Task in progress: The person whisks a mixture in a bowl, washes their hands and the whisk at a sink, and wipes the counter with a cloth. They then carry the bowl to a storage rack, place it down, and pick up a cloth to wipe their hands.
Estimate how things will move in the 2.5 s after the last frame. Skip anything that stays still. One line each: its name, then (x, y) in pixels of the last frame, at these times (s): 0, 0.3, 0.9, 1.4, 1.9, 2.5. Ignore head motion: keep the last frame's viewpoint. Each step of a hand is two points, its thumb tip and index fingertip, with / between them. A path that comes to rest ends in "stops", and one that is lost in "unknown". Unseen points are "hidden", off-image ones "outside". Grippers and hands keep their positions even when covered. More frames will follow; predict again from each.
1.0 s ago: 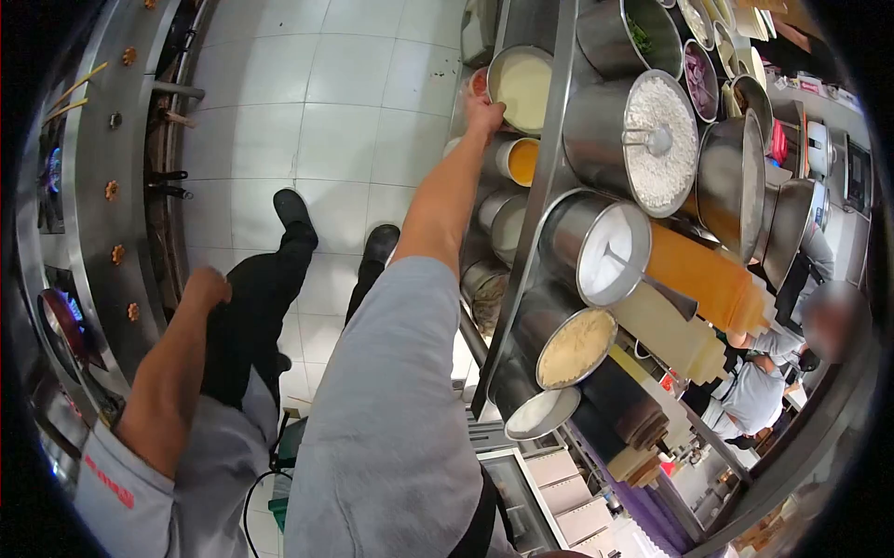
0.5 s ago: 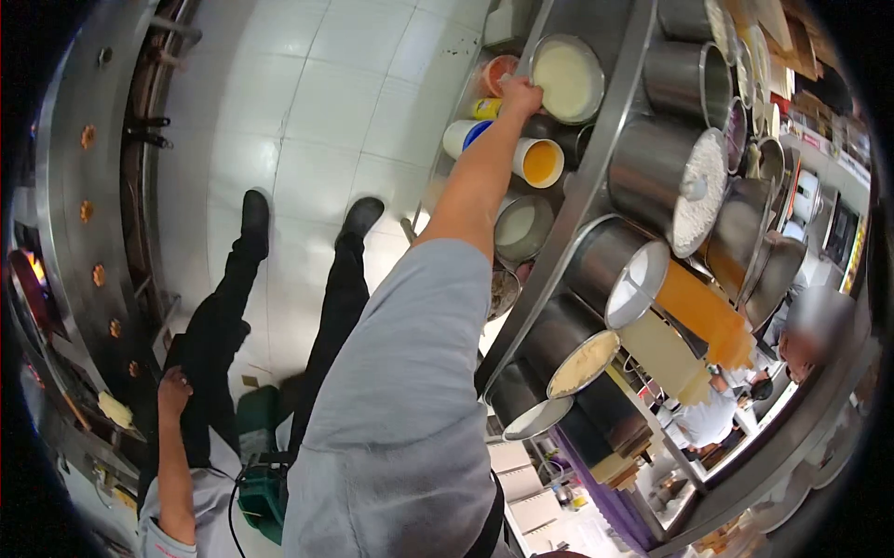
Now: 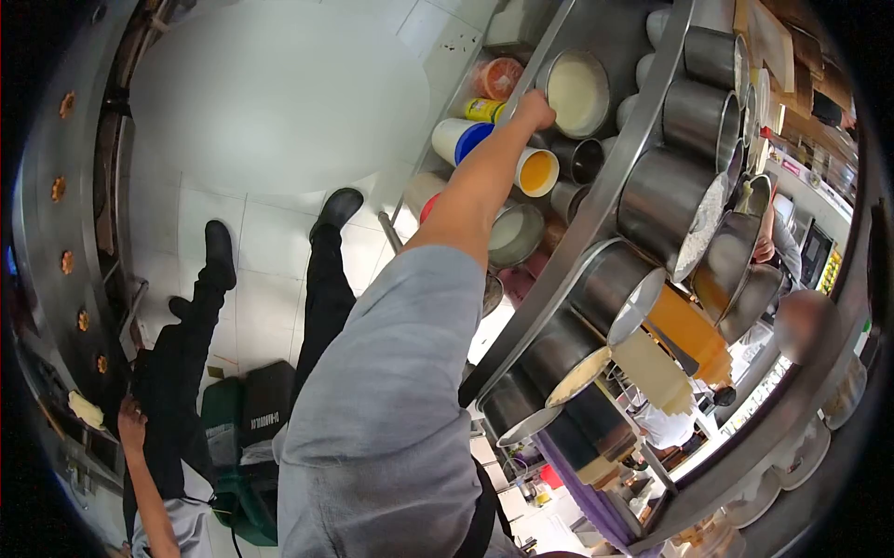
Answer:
small lavender cloth: hidden hidden (428, 471) outside outside outside
left hand: (549, 113)/(544, 109) (476, 159)/(467, 157) (368, 451)/(366, 429) (304, 521)/(292, 515) outside outside
right hand: (480, 486)/(477, 493) (471, 483)/(469, 490) (436, 469)/(434, 468) outside outside outside

